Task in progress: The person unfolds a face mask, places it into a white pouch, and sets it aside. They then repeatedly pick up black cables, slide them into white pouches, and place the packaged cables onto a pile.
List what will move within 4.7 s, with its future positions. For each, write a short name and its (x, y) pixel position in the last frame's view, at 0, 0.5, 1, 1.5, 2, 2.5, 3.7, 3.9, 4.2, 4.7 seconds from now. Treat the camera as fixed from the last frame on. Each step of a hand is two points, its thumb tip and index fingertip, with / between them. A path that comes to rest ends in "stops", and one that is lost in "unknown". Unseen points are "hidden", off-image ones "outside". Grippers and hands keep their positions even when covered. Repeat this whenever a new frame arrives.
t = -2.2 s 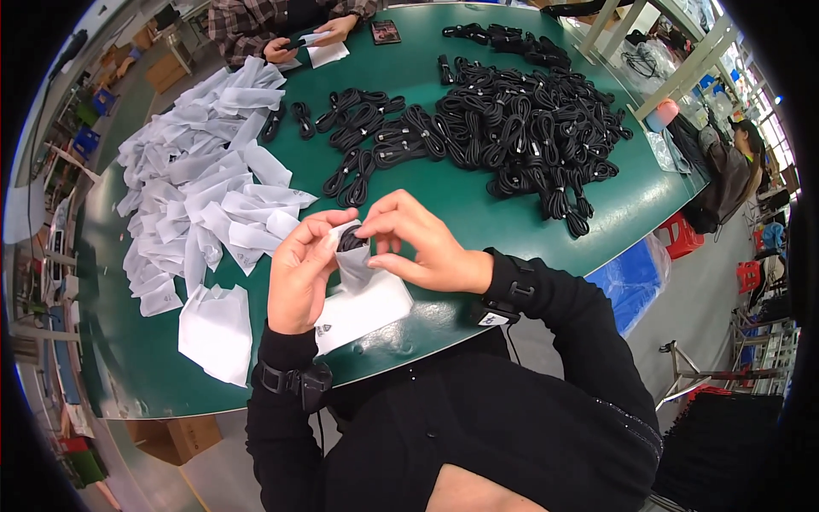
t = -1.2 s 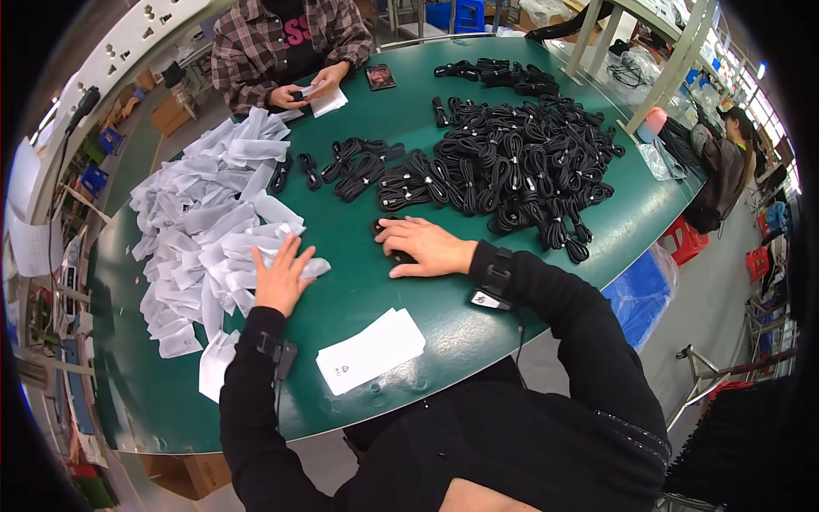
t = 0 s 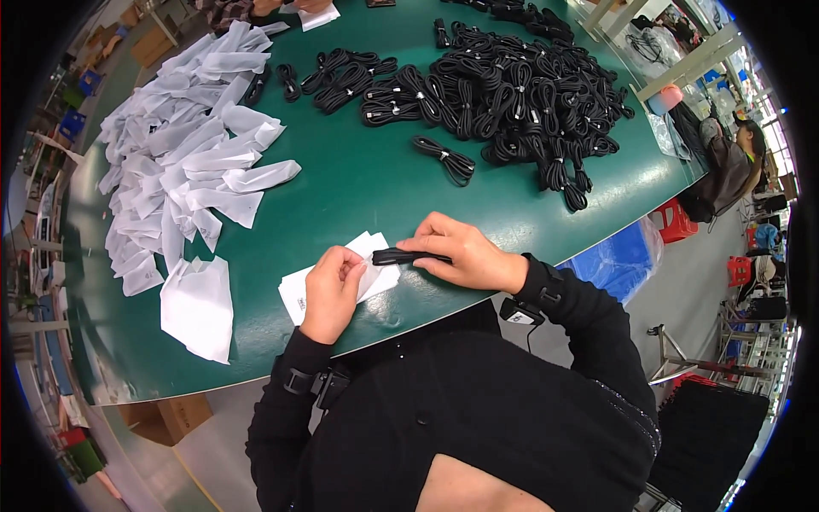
coiled black cable: (444, 156) (444, 156) (444, 156) (416, 192) (404, 253) (401, 259) hidden hidden hidden hidden
white pouch: (352, 271) (307, 273) (305, 224) (251, 188) (251, 188) (251, 188) hidden hidden hidden hidden
white pouch: hidden hidden (343, 280) (343, 280) (357, 266) (307, 262) (270, 181) stops
coiled black cable: hidden hidden hidden hidden hidden hidden (434, 97) (416, 112) (411, 203) (396, 266)
white pouch: hidden hidden hidden hidden hidden hidden (323, 278) (323, 278) (327, 275) (354, 269)
left hand: (362, 268)/(357, 267) (368, 265)/(365, 261) (260, 200)/(271, 190) (375, 268)/(370, 260) (366, 269)/(359, 265) (371, 270)/(372, 267) (376, 279)/(368, 274) (380, 273)/(372, 271) (372, 269)/(366, 267) (363, 263)/(359, 260)
right hand: (420, 261)/(403, 243) (400, 259)/(399, 246) (405, 213)/(401, 187) (433, 202)/(424, 175) (427, 260)/(407, 240) (402, 254)/(390, 239) (417, 121)/(428, 115) (423, 123)/(431, 116) (429, 217)/(428, 203) (436, 265)/(427, 258)

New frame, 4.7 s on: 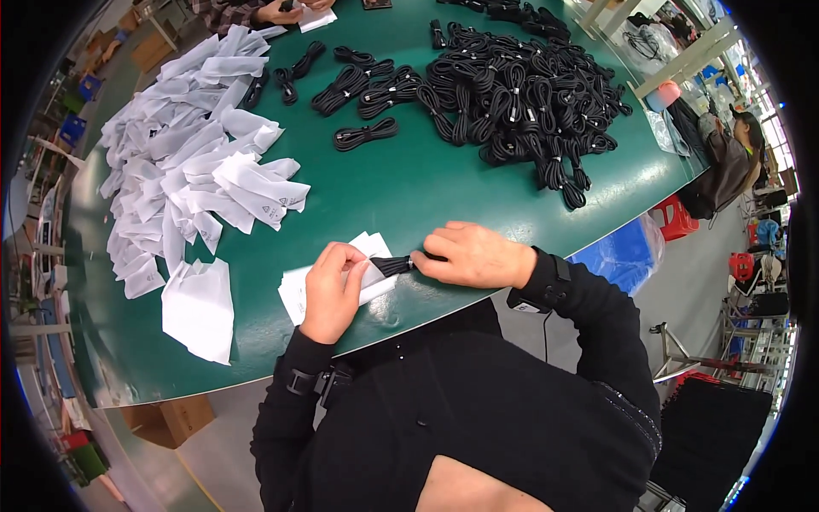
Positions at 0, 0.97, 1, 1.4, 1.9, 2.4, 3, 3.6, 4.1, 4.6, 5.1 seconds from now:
white pouch: (352, 269) (255, 217) (255, 217) (255, 217) (255, 217) (255, 217) (255, 217) hidden hidden hidden hidden
coiled black cable: (366, 133) (368, 132) (367, 136) (396, 220) (408, 245) (400, 263) (399, 252) hidden hidden hidden hidden
white pouch: hidden (345, 276) (345, 276) (345, 276) (319, 283) (310, 269) (369, 261) (352, 257) (279, 191) hidden hidden
left hand: (362, 263)/(357, 260) (290, 237)/(283, 222) (322, 251)/(316, 236) (376, 274)/(370, 265) (373, 269)/(368, 269) (363, 273)/(359, 269) (360, 270)/(358, 263) (323, 218)/(338, 208) (216, 177)/(228, 161) (287, 219)/(276, 184) (305, 237)/(288, 195)
right hand: (434, 264)/(424, 257) (388, 151)/(376, 128) (389, 154)/(378, 131) (419, 225)/(398, 205) (436, 255)/(408, 234) (426, 264)/(402, 248) (400, 269)/(392, 250) (363, 245)/(355, 233) (384, 145)/(386, 124) (450, 109)/(469, 85) (401, 142)/(415, 110)

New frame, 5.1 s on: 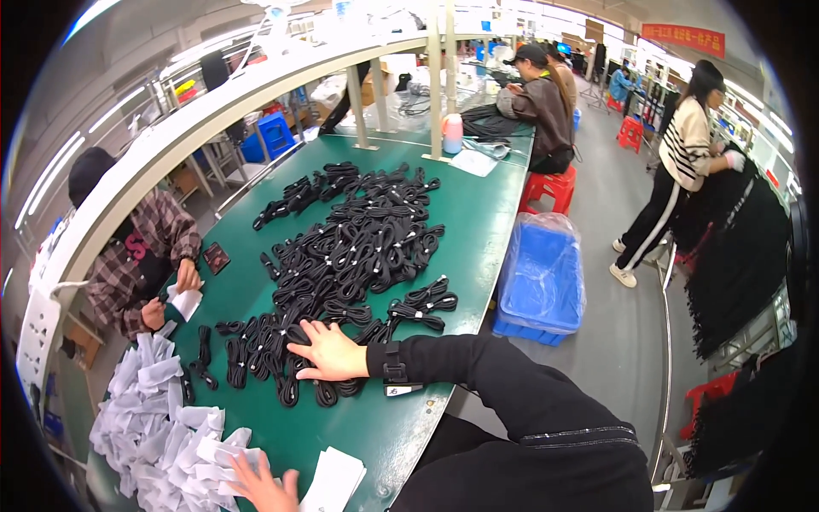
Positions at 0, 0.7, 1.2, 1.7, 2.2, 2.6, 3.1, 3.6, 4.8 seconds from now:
coiled black cable: (288, 387) (288, 387) (304, 438) (314, 454) (333, 459) (321, 478) (286, 482) hidden hidden
white pouch: (334, 481) (334, 481) (334, 481) (321, 497) (341, 473) (341, 481) (322, 479) (240, 469) (240, 469)
coiled black cable: hidden hidden hidden (320, 416) (320, 416) (320, 416) (320, 416) (321, 406) (345, 445)
white pouch: hidden hidden hidden hidden hidden hidden hidden (323, 490) (313, 506)
left hand: (293, 476)/(260, 456) (346, 486)/(318, 467) (357, 472)/(341, 468) (345, 468)/(339, 469) (342, 474)/(338, 475) (333, 476)/(326, 476) (312, 477)/(308, 479) (272, 483)/(260, 474) (344, 473)/(340, 474)
right hand: (300, 376)/(291, 345) (327, 386)/(325, 381) (343, 421)/(333, 416) (355, 433)/(338, 423) (363, 438)/(353, 433) (364, 458)/(351, 458) (333, 478)/(307, 456) (339, 417)/(332, 400) (361, 445)/(345, 435)

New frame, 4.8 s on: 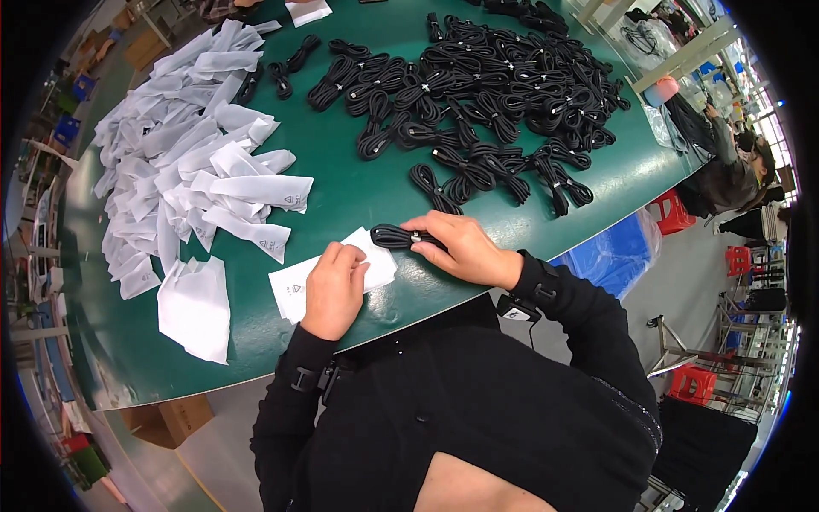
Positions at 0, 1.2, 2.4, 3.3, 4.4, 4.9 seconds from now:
coiled black cable: (404, 238) (382, 244) hidden hidden hidden hidden
white pouch: (307, 282) (361, 268) hidden hidden hidden hidden
coiled black cable: (435, 189) (435, 189) (390, 222) (388, 255) hidden hidden
white pouch: hidden hidden (357, 260) (356, 262) (255, 242) (255, 242)
coiled black cable: hidden hidden hidden (458, 165) (453, 171) (405, 230)
left hand: (363, 265)/(359, 263) (332, 251)/(328, 234) (360, 270)/(354, 267) (360, 264)/(356, 260) (368, 272)/(364, 256) (372, 266)/(368, 260)
right hand: (415, 250)/(409, 227) (366, 267)/(364, 246) (396, 240)/(387, 207) (406, 262)/(392, 248) (465, 178)/(468, 161) (425, 241)/(415, 220)

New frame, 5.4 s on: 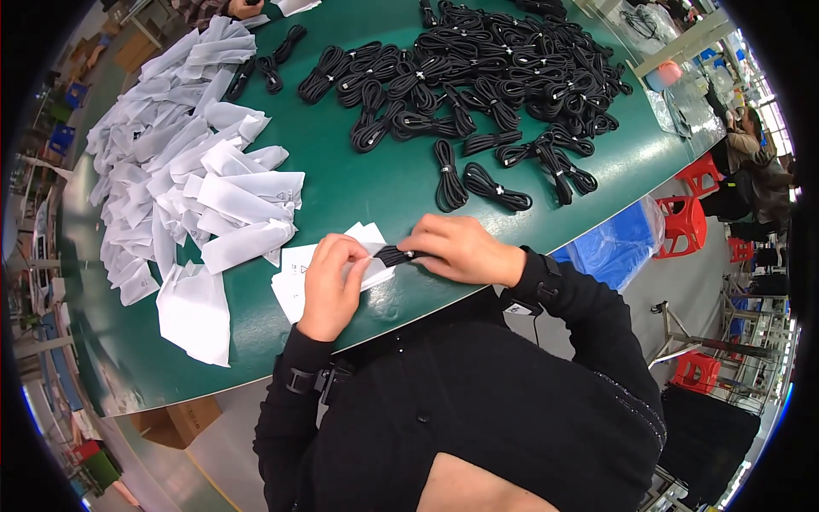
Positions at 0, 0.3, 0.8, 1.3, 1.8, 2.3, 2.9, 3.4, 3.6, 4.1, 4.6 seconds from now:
white pouch: (307, 262) (367, 251) (247, 202) (260, 162) (260, 162) (260, 162) hidden hidden hidden hidden hidden
coiled black cable: (447, 174) (447, 174) (427, 187) (410, 200) (400, 258) (376, 226) hidden hidden hidden hidden hidden
white pouch: hidden hidden (318, 277) (318, 277) (354, 270) (351, 256) hidden hidden hidden hidden hidden
pile of white pouches: (182, 154) (182, 154) (182, 154) (182, 154) (182, 154) (182, 154) (141, 180) (144, 177) (142, 170) (154, 150) (154, 151)
left hand: (363, 260)/(357, 256) (365, 265)/(364, 261) (216, 205)/(221, 193) (371, 259)/(368, 253) (365, 265)/(359, 262) (357, 242)/(352, 237) (303, 229)/(255, 171) (264, 225)/(235, 165) (244, 223)/(218, 167) (217, 237)/(189, 188) (212, 243)/(182, 195)
right hand: (421, 259)/(406, 245) (407, 250)/(396, 239) (419, 190)/(416, 161) (434, 215)/(426, 189) (426, 261)/(415, 244) (399, 243)/(382, 221) (325, 209)/(300, 148) (273, 203)/(242, 148) (252, 203)/(222, 149) (221, 219)/(197, 172) (262, 96)/(247, 75)

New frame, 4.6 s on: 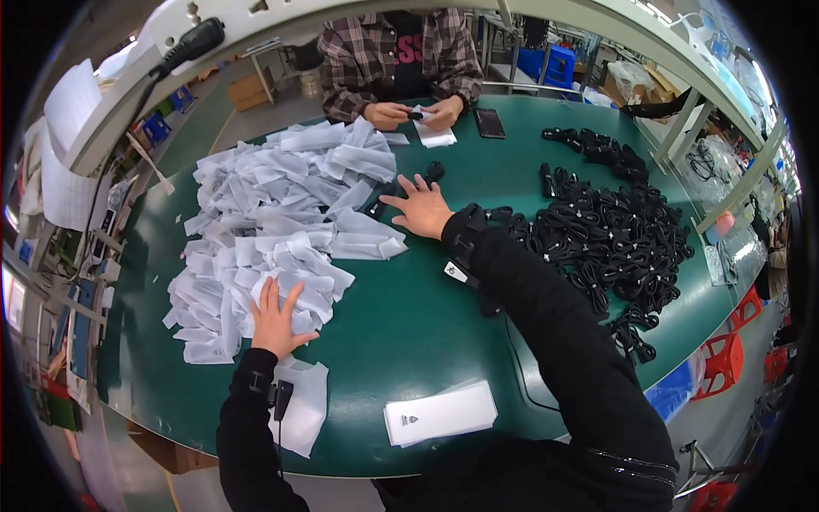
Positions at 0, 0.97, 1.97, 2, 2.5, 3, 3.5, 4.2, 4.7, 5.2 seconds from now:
coiled black cable: (429, 177) (462, 238) (502, 395) (502, 396) (495, 393) hidden hidden hidden hidden hidden
white pouch: (440, 412) (440, 412) (426, 410) (425, 410) (438, 402) (421, 364) (427, 360) stops
coiled black cable: hidden hidden hidden hidden hidden hidden (576, 335) (497, 409) (489, 406) hidden
white pouch: hidden hidden hidden hidden hidden (475, 436) (475, 436) (477, 414) (526, 432) (379, 325)
coiled black cable: hidden hidden (542, 337) (542, 337) (542, 337) (542, 337) (542, 337) (542, 337) (542, 337) (514, 320)
left hand: (311, 338)/(298, 285) (329, 355)/(320, 309) (464, 401)/(460, 398) (462, 400)/(458, 398) (472, 403)/(473, 402) (344, 328)/(352, 315) (473, 405)/(473, 402) (463, 401)/(461, 399) (465, 405)/(466, 402) (316, 319)/(320, 314)
right hand: (396, 223)/(385, 195) (457, 267)/(455, 255) (518, 403)/(510, 388) (518, 404)/(509, 389) (497, 394)/(492, 386) (521, 355)/(524, 330) (576, 332)/(583, 324) (531, 412)/(524, 408) (508, 408)/(498, 402) (522, 325)/(518, 305)

